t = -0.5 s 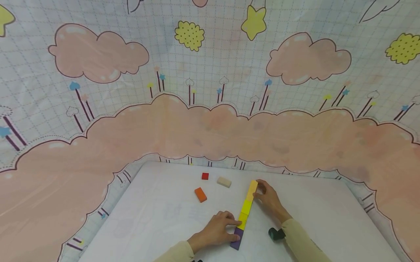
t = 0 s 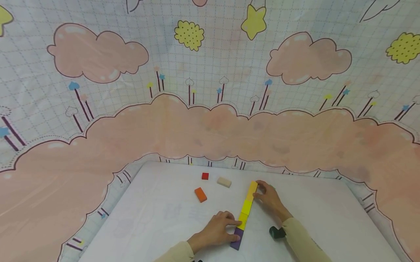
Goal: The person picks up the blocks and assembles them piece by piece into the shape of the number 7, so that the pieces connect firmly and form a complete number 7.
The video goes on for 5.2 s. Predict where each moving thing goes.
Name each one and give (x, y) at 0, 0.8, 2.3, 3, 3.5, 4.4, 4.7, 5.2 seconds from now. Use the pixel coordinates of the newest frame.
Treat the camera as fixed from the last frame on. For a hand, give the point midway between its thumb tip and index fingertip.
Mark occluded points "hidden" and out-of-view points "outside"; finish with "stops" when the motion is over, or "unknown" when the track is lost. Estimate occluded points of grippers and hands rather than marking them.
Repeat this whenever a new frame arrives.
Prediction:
left hand: (236, 231) (236, 231) (237, 234) (237, 233) (236, 226) (241, 205) (242, 203) (245, 202)

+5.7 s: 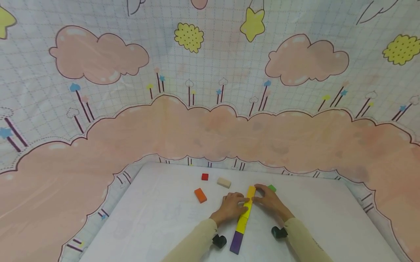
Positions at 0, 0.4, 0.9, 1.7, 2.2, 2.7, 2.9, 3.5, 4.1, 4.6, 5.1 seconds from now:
right hand: (249, 192) (253, 188) (260, 183) (268, 183) (270, 185) (270, 186) (270, 187) (269, 188) (269, 191) stops

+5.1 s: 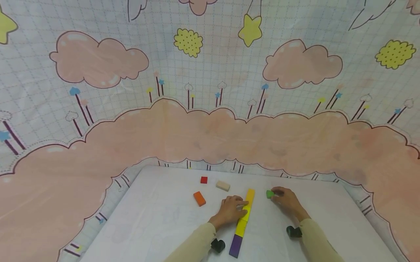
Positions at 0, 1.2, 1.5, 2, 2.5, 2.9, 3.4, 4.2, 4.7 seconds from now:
small green cube: (270, 194) (264, 187) (261, 187) (258, 186) (256, 185) (254, 183) stops
right hand: (268, 195) (262, 187) (259, 187) (256, 187) (253, 186) (252, 184) stops

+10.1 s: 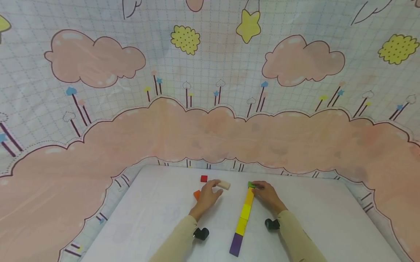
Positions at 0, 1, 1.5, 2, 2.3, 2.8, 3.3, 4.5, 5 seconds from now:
natural wood rectangular block: (224, 185) (223, 184) (224, 186) (224, 186) (225, 187) (225, 187) (226, 186) (236, 184) (238, 184)
left hand: (218, 186) (217, 182) (217, 186) (217, 187) (218, 187) (218, 188) (219, 186) (229, 184) (231, 184)

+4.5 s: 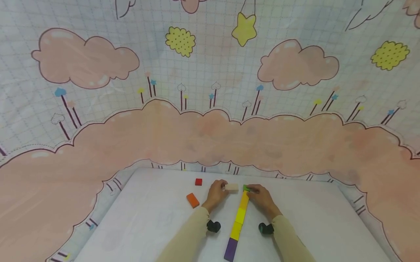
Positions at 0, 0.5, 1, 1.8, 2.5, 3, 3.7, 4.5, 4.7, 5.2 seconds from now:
left hand: (224, 188) (226, 187) (227, 187) (229, 187) (230, 187) (228, 185) (228, 185) (224, 184) (221, 185) (215, 188)

